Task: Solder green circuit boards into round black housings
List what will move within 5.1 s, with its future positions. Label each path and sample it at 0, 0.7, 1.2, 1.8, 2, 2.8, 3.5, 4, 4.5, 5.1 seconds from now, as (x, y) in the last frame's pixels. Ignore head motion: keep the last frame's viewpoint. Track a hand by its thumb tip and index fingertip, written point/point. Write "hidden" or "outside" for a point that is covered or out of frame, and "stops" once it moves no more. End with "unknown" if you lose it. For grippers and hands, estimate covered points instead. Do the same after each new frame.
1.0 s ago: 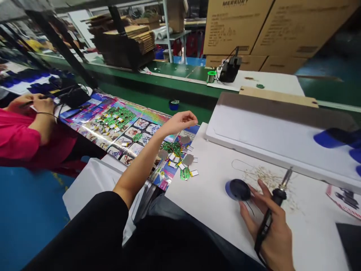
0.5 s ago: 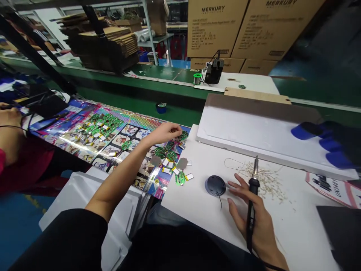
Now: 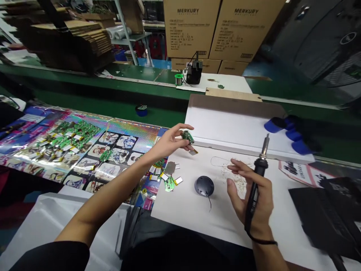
black soldering iron: (256, 187) (229, 169) (268, 176) (243, 178) (229, 179) (230, 180) (235, 176) (231, 173) (233, 174) (236, 176)
round black and blue housing: (204, 186) (204, 186) (205, 185) (206, 175) stops
green circuit board with battery: (188, 138) (206, 164) (240, 172) (220, 177) (209, 177) (207, 177) stops
left hand: (192, 142)/(193, 131) (212, 158)/(203, 154) (203, 197)/(216, 174) (204, 183)/(210, 166) (202, 177)/(198, 173) (205, 184)/(206, 171) (212, 176)/(211, 175) (212, 181)/(204, 171) (210, 176)/(207, 174) (210, 173)/(207, 173)
right hand: (226, 181)/(238, 173) (202, 174)/(214, 163) (229, 181)/(251, 171) (215, 186)/(229, 176) (207, 187)/(214, 176) (211, 187)/(215, 179) (216, 180)/(220, 175) (213, 176)/(218, 171) (213, 174)/(221, 172) (216, 175)/(223, 172)

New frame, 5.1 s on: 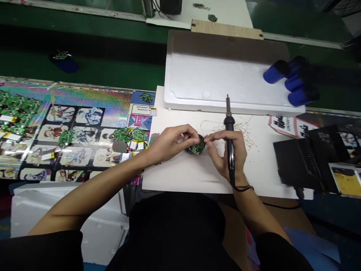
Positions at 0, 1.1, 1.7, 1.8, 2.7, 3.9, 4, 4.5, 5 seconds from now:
black soldering iron: (230, 140) (222, 143) (261, 154) (258, 154) (256, 165) (267, 158) (268, 155) (217, 149) (215, 149)
left hand: (200, 141)/(197, 141) (198, 144)/(195, 146) (192, 147)/(193, 151) (192, 147)/(193, 150) (191, 146)/(192, 150) (191, 147)/(192, 150) (191, 147)/(192, 150) (194, 148)/(193, 149) (195, 149)/(195, 149)
right hand: (207, 142)/(215, 138) (202, 147)/(207, 140) (258, 152)/(256, 133) (248, 151)/(248, 139) (230, 157)/(230, 155) (249, 151)/(253, 145) (253, 145)/(257, 137) (199, 150)/(201, 145) (201, 149)/(199, 146)

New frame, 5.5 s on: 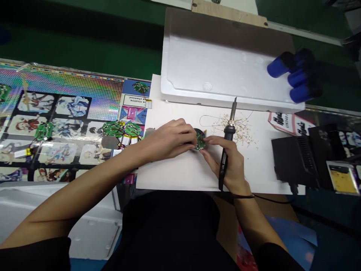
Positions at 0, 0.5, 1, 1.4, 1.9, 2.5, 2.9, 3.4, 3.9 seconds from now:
black soldering iron: (227, 147) (266, 172) (258, 193) (255, 193) (258, 196) (272, 200) (286, 181) (250, 172) (252, 177)
round black and blue housing: (197, 139) (198, 137) (198, 137) (197, 137) (198, 137) (198, 137) (201, 136) (201, 138) (180, 101)
green circuit board with battery: (200, 142) (201, 139) (201, 140) (201, 139) (201, 139) (201, 139) (203, 138) (203, 138) (178, 98)
left hand: (195, 146)/(195, 147) (197, 143)/(195, 145) (197, 144)/(196, 145) (196, 144)/(195, 144) (196, 143)/(195, 144) (195, 143)/(195, 144) (195, 144)/(195, 144) (194, 147)/(193, 145) (170, 115)/(162, 103)
right hand: (203, 151)/(209, 142) (264, 172)/(263, 154) (230, 176)/(233, 167) (228, 177)/(228, 168) (228, 175)/(228, 170) (244, 181)/(248, 176) (271, 164)/(277, 162) (236, 160)/(237, 154) (237, 163)/(240, 155)

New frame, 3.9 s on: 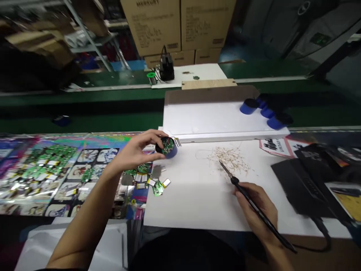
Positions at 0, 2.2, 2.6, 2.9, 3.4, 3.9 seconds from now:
black soldering iron: (255, 207) (262, 196) (219, 172) (213, 168) (230, 166) (226, 166)
round black and blue housing: (167, 148) (110, 125) stops
green circuit board with battery: (168, 145) (110, 122) stops
round black and blue housing: (249, 107) (249, 107) (249, 107) (249, 107) (188, 171) (187, 169)
green circuit board with battery: hidden (146, 139) (180, 153) (190, 161) (209, 162) (206, 162)
left hand: (165, 156)/(160, 148) (148, 140)/(142, 138) (183, 156)/(176, 144) (194, 163)/(188, 149) (187, 186)/(188, 162) (186, 186)/(190, 155)
right hand: (235, 192)/(238, 184) (238, 189)/(243, 184) (192, 176)/(202, 164) (189, 172)/(196, 162) (206, 170)/(218, 159) (203, 170)/(213, 159)

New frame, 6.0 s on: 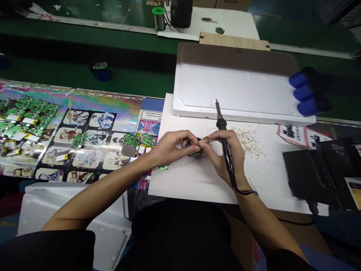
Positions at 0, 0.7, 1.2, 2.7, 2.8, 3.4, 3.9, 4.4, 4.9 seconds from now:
black soldering iron: (226, 147) (230, 151) (269, 158) (253, 159) (253, 160) (255, 158) (254, 155) (269, 149) (220, 151)
left hand: (199, 148)/(197, 146) (193, 148)/(194, 150) stops
right hand: (201, 143)/(210, 138) (209, 150)/(212, 144) (250, 147)/(250, 143) (226, 155)/(224, 151) (226, 156)/(224, 151) (226, 155)/(225, 151) (225, 153)/(224, 151) (252, 143)/(256, 133) (199, 157)/(204, 148)

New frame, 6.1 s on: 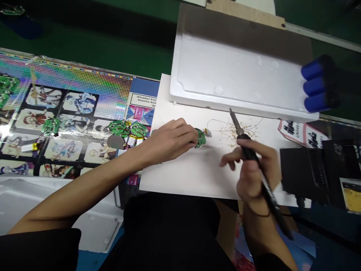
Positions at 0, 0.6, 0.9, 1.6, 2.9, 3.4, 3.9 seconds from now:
black soldering iron: (257, 169) (257, 194) (256, 192) (259, 194) (258, 186) (256, 183) (259, 184)
right hand: (241, 158)/(240, 141) (231, 176)/(232, 168) (230, 174)/(230, 167) (230, 173)/(229, 167) (244, 167)/(244, 163) (242, 166)/(242, 162) (245, 167)/(246, 163)

